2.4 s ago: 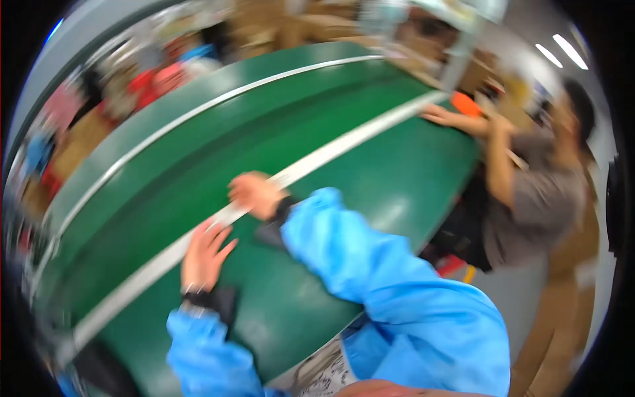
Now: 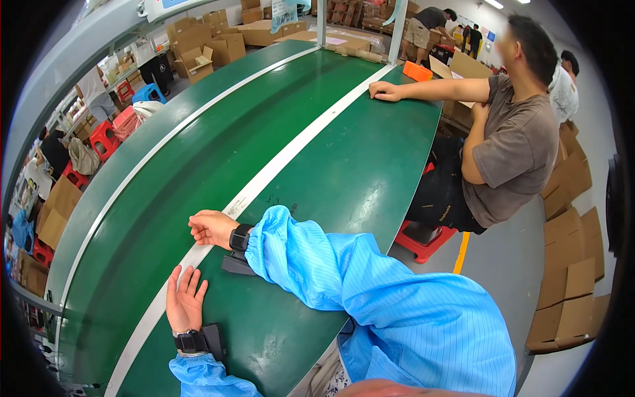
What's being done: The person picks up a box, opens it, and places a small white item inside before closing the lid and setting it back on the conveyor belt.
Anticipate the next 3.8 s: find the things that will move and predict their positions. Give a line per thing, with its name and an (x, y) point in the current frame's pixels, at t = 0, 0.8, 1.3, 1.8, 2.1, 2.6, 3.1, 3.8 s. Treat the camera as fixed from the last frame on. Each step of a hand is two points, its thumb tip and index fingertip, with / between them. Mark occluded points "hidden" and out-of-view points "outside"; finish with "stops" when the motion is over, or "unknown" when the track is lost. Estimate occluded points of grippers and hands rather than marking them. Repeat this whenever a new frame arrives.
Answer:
right hand: (191, 217)/(191, 224) (190, 220)/(190, 227) (193, 219)/(194, 225) (202, 209)/(200, 215) (203, 210)/(202, 217) (195, 224)/(192, 231) (185, 224)/(187, 232) (186, 224)/(189, 230)

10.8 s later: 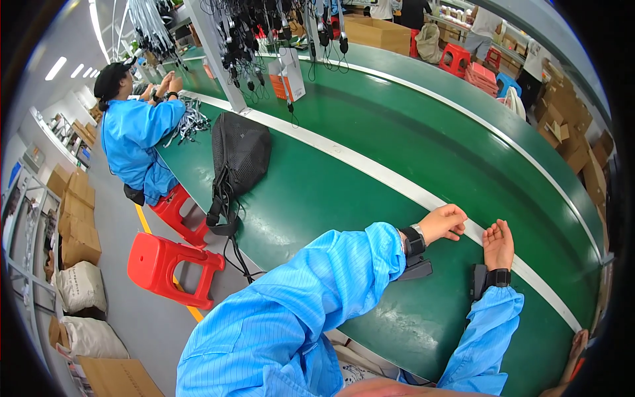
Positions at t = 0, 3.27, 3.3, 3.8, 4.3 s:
left hand: (465, 216)/(465, 220) (463, 217)/(463, 220) (463, 217)/(463, 220) (452, 213)/(455, 215) (404, 151)/(392, 140)

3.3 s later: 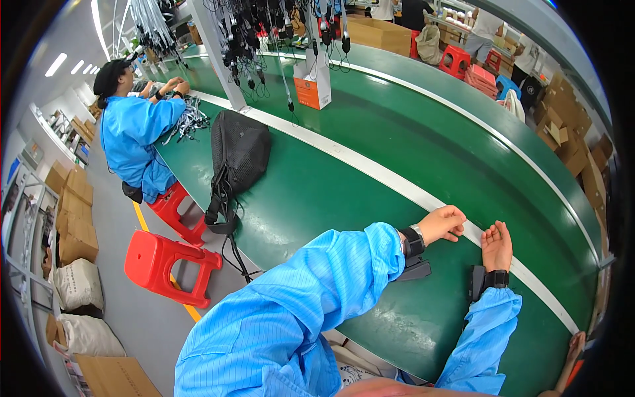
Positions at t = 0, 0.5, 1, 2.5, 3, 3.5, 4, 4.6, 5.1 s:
white and orange product box: (312, 85) (312, 85) (312, 85) (356, 105) (396, 128) (455, 258) (453, 281) (453, 274) (539, 304)
left hand: (464, 218)/(464, 221) (453, 214)/(456, 216) (406, 151)/(395, 141) (347, 92)/(347, 92) (386, 127)/(383, 113) (434, 292)/(438, 230) (441, 306)/(451, 247) (438, 302)/(444, 236) (433, 265)/(430, 218)
right hand: (505, 224)/(497, 223) (496, 222)/(490, 222) (504, 229)/(498, 227) (507, 240)/(503, 238) (504, 242)/(500, 236) (461, 267)/(463, 245) (440, 292)/(460, 270) (436, 287)/(445, 271) (538, 301)/(545, 300)

